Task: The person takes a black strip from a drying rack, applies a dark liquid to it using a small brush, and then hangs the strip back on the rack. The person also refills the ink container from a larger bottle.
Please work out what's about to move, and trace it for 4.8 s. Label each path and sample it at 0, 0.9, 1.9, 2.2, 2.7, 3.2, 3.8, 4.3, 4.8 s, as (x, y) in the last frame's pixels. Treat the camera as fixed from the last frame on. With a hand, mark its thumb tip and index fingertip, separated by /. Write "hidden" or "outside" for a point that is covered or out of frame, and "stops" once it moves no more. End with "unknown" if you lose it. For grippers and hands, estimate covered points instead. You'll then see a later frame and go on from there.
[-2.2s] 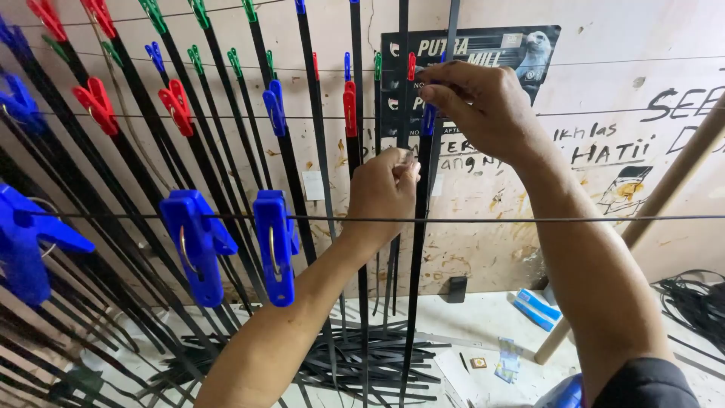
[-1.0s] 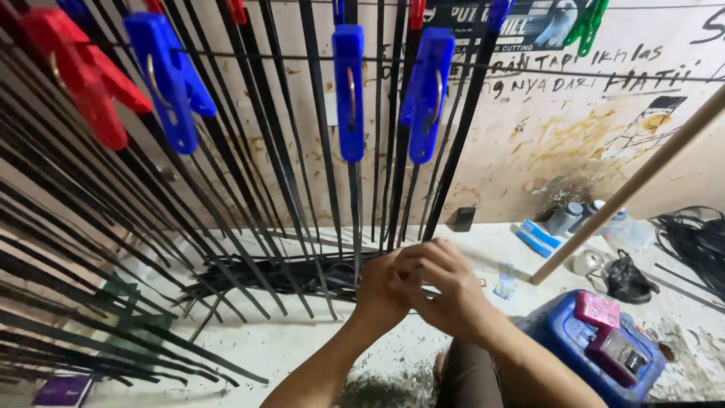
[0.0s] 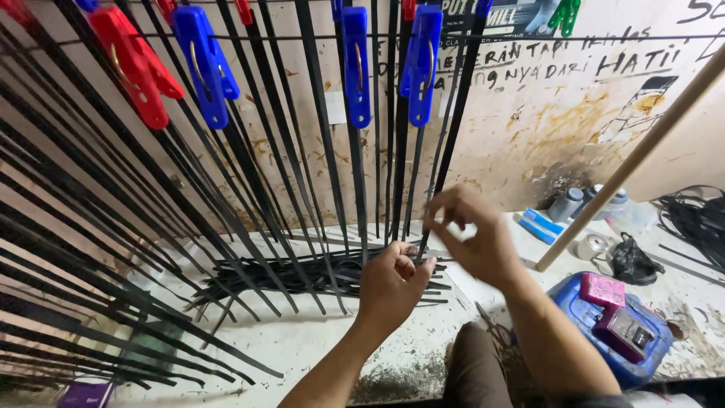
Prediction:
left hand: (434, 263)/(421, 253) (444, 227)/(423, 204) (442, 230)/(420, 205) (439, 232)/(418, 207) (432, 248)/(414, 232) (424, 300)/(417, 284) (403, 327)/(407, 339) (400, 354)/(397, 373) (459, 395)/outside
right hand: (424, 219)/(436, 222) (496, 2)/outside outside (491, 9)/outside (456, 155)/(457, 126) (420, 274)/(419, 251) (404, 322)/(402, 300) (402, 347)/(401, 339) (477, 401)/(483, 407)

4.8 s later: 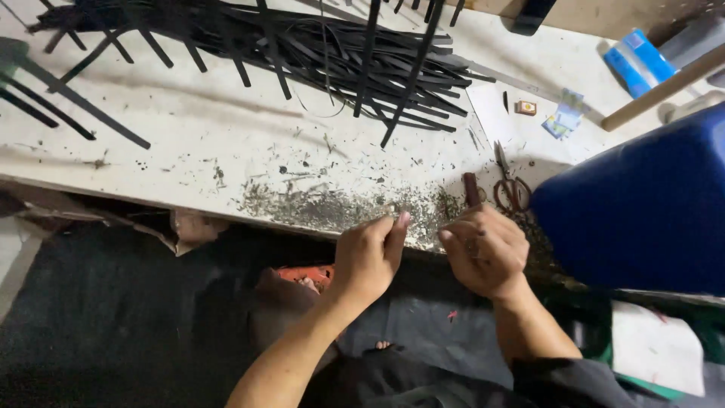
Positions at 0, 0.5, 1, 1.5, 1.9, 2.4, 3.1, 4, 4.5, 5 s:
long black strip: hidden hidden (336, 103) (336, 103) (332, 98) (322, 126) (387, 144) (540, 174) (562, 150) (601, 150)
left hand: (408, 221)/(391, 250) (441, 239)/(438, 249) (419, 189)/(416, 198) (405, 132)/(400, 144) (395, 127)/(392, 138) (391, 135)/(389, 142) (456, 216)/(450, 214) (589, 191)/(587, 178) (576, 167)/(578, 158) (616, 181)/(621, 170)
right hand: (438, 230)/(445, 240) (467, 253)/(475, 264) (436, 185)/(442, 187) (394, 124)/(395, 122) (377, 126)/(376, 114) (381, 159)/(379, 155) (481, 194)/(480, 194) (574, 196)/(573, 188) (591, 192)/(593, 184) (601, 192)/(612, 182)

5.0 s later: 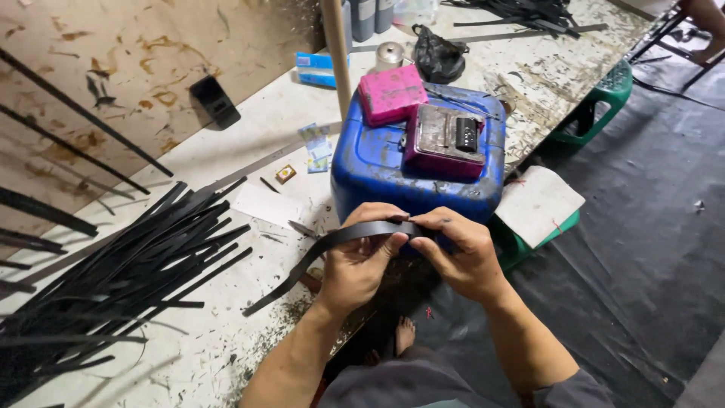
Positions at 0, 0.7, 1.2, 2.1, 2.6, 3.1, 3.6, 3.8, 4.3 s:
long black strip: (351, 231) (409, 155) (451, 152) (463, 84) (363, 165) (364, 164) (461, 92) (431, 102) (424, 117)
left hand: (404, 234)/(400, 217) (458, 163)/(453, 153) (468, 181)/(465, 129) (447, 92)/(410, 82) (449, 80)/(457, 83) (448, 78)/(449, 86) (449, 95)/(421, 81) (410, 99)/(386, 101) (388, 124)/(378, 128)
right hand: (414, 238)/(413, 220) (467, 183)/(462, 166) (457, 175)/(457, 163) (466, 123)/(463, 119) (465, 126)/(469, 124) (465, 129)/(465, 128) (471, 128)/(467, 123) (464, 130)/(461, 127) (461, 133)/(463, 138)

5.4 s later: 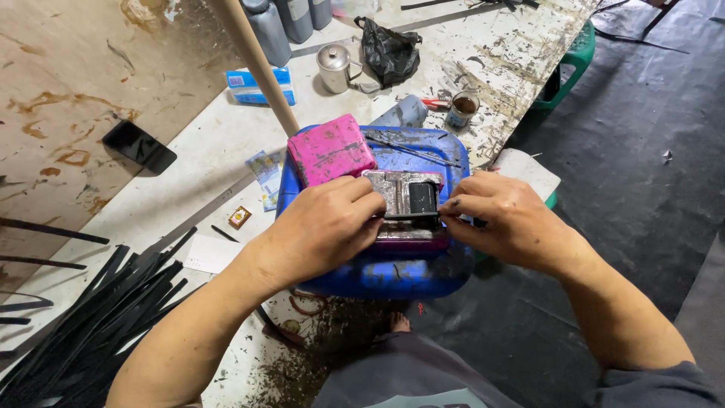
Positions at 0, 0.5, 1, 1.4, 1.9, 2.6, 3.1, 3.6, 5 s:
long black strip: (408, 215) (422, 212) (432, 214) (430, 211) (428, 211) stops
left hand: (379, 220)/(372, 215) (394, 215)/(387, 215) (408, 215)/(401, 214) (405, 218)/(407, 213) stops
right hand: (444, 221)/(446, 219) (457, 216)/(463, 216) (458, 213)/(468, 216) (456, 208)/(463, 213) (451, 208)/(455, 213) (449, 212)/(453, 213) (431, 213)/(435, 214) (430, 212)/(433, 214) (439, 213)/(446, 219)

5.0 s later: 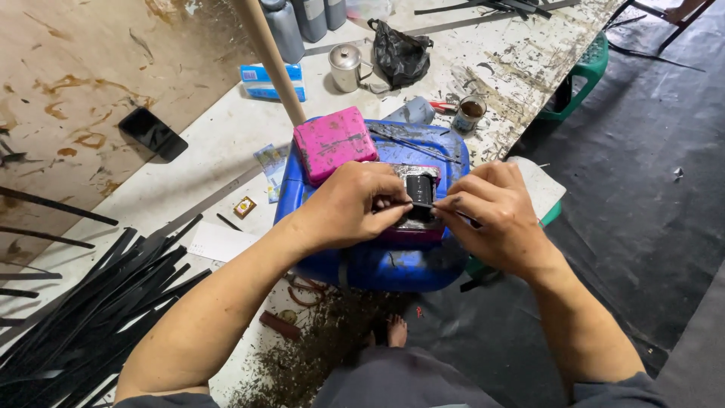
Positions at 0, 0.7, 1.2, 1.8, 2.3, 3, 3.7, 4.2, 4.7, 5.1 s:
long black strip: (421, 205) (431, 203) (427, 203) (419, 201) (424, 202) (423, 202) (434, 203) (441, 203) stops
right hand: (436, 205)/(442, 211) (458, 205)/(466, 210) (447, 204)/(451, 206) (430, 201)/(440, 209) (440, 202)/(448, 208) (440, 201)/(446, 206) (459, 203)/(466, 212) (468, 208)/(479, 213) stops

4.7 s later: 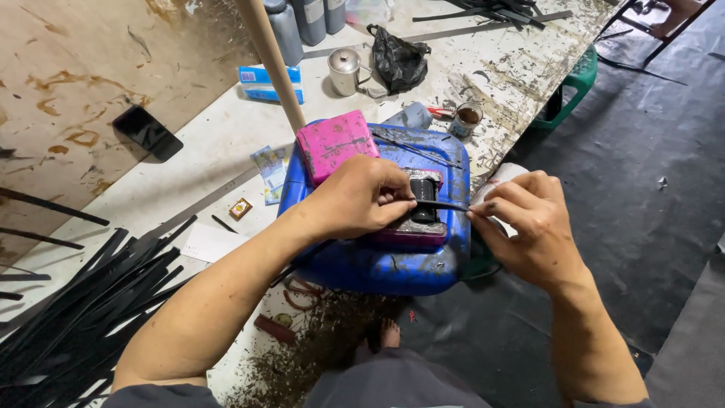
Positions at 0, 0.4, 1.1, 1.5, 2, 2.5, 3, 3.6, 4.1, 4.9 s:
long black strip: (444, 205) (444, 204) (429, 201) (428, 202) (450, 202) (473, 202) (488, 197) (481, 194) (484, 197) (505, 286)
left hand: (406, 206)/(409, 204) (407, 206)/(410, 204) (410, 206)/(409, 204) (410, 207)/(408, 204) (422, 195)/(417, 198) (430, 196)/(436, 198) (456, 193)/(454, 197) (451, 193)/(454, 186) (455, 193)/(459, 186) (510, 292)/(474, 327)
right hand: (468, 212)/(478, 219) (470, 210)/(481, 217) (440, 198)/(445, 208) (440, 199)/(446, 206) (469, 201)/(475, 206) (498, 197)/(519, 215) (511, 193)/(531, 215) (502, 193)/(523, 224) (503, 199)/(527, 232) (516, 304)/(519, 306)

